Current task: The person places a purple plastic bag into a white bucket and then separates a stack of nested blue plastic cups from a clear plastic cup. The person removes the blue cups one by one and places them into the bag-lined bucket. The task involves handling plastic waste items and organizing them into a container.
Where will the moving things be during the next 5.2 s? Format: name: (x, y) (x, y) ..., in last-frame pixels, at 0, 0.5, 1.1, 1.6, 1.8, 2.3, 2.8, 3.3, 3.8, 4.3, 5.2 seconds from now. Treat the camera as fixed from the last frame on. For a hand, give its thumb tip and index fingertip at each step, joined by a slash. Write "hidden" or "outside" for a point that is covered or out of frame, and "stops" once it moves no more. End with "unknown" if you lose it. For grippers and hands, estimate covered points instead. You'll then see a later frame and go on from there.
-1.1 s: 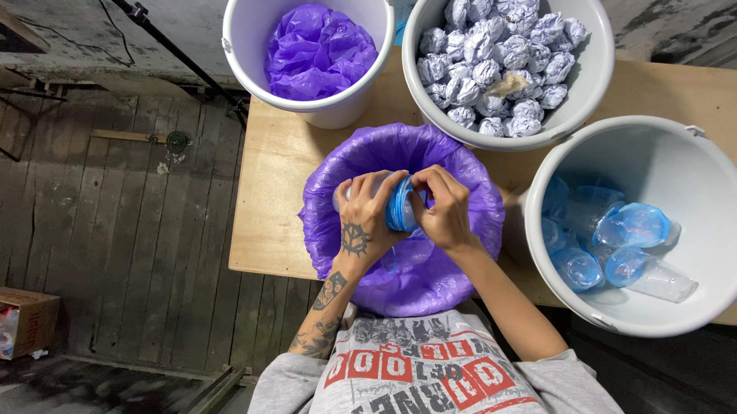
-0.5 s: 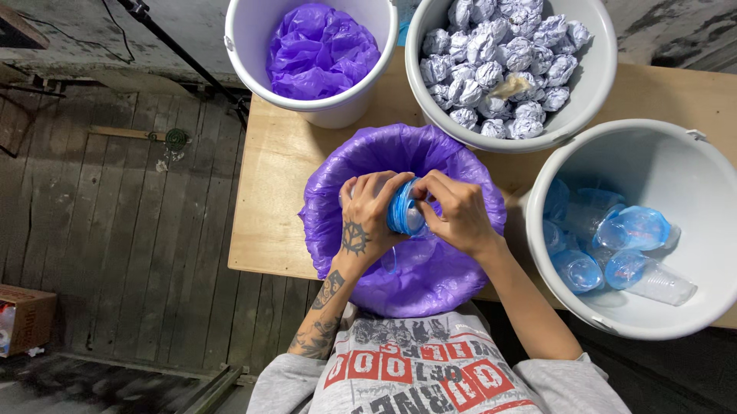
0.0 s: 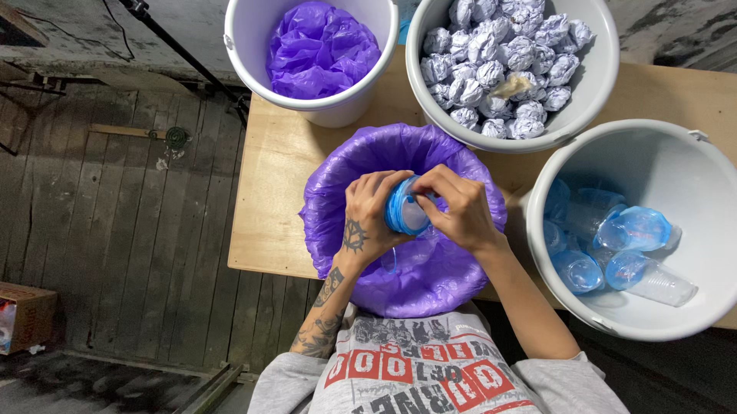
stack of blue-rimmed plastic cups: (397, 206) (394, 206) (362, 188) (323, 179) (322, 176) (328, 178) (370, 196) (384, 202) (386, 205) (378, 210) (387, 219)
clear plastic cup with blue rim: hidden hidden (421, 183) (389, 192) (373, 202) (369, 207) hidden hidden hidden hidden hidden
left hand: (413, 232)/(409, 173) (408, 236)/(404, 172) (393, 206)/(352, 154) (359, 193)/(313, 154) (358, 189)/(311, 151) (364, 189)/(316, 152) (400, 214)/(357, 161) (404, 217)/(385, 170) (397, 222)/(388, 171) (395, 236)/(386, 181) (398, 246)/(399, 191)
right hand: (418, 199)/(419, 187) (414, 193)/(410, 184) (443, 165)/(455, 156) (399, 176)/(403, 172) (379, 192)/(386, 180) (388, 203)/(373, 175) (409, 188)/(399, 171) (401, 177)/(404, 172) (396, 181)/(408, 174) (395, 194)/(401, 195) (405, 204)/(415, 206)

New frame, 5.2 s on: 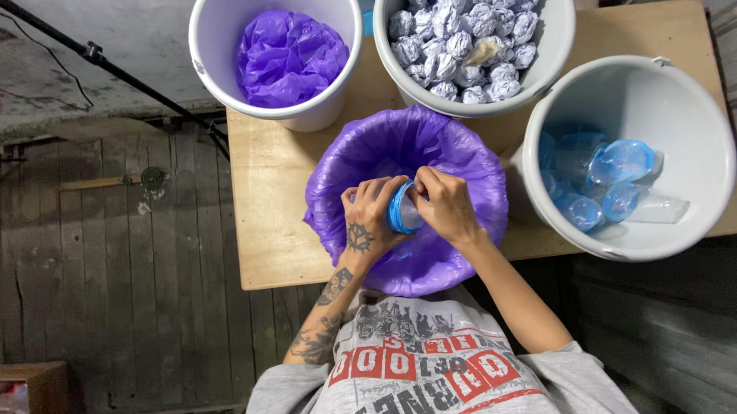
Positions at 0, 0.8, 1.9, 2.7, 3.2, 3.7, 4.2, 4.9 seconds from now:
stack of blue-rimmed plastic cups: (398, 207) (383, 190) (315, 176) (312, 182) (325, 171) (340, 169) (341, 170) (361, 189)
clear plastic cup with blue rim: hidden (434, 202) (360, 217) (370, 230) stops
clear plastic cup: (412, 203) (412, 203) (412, 203) (408, 188) (394, 194) (403, 203) (406, 203) (397, 177)
left hand: (413, 231)/(404, 177) (405, 203)/(374, 157) (342, 179)/(306, 147) (340, 186)/(301, 154) (360, 183)/(312, 140) (368, 183)/(331, 140) (368, 186)/(332, 140) (378, 211)/(361, 155)
right hand: (412, 189)/(422, 188) (437, 178)/(440, 172) (385, 236)/(370, 213) (420, 190)/(406, 155) (372, 186)/(395, 168) (400, 174)/(393, 167) (404, 187)/(391, 169) (372, 169)/(373, 160)

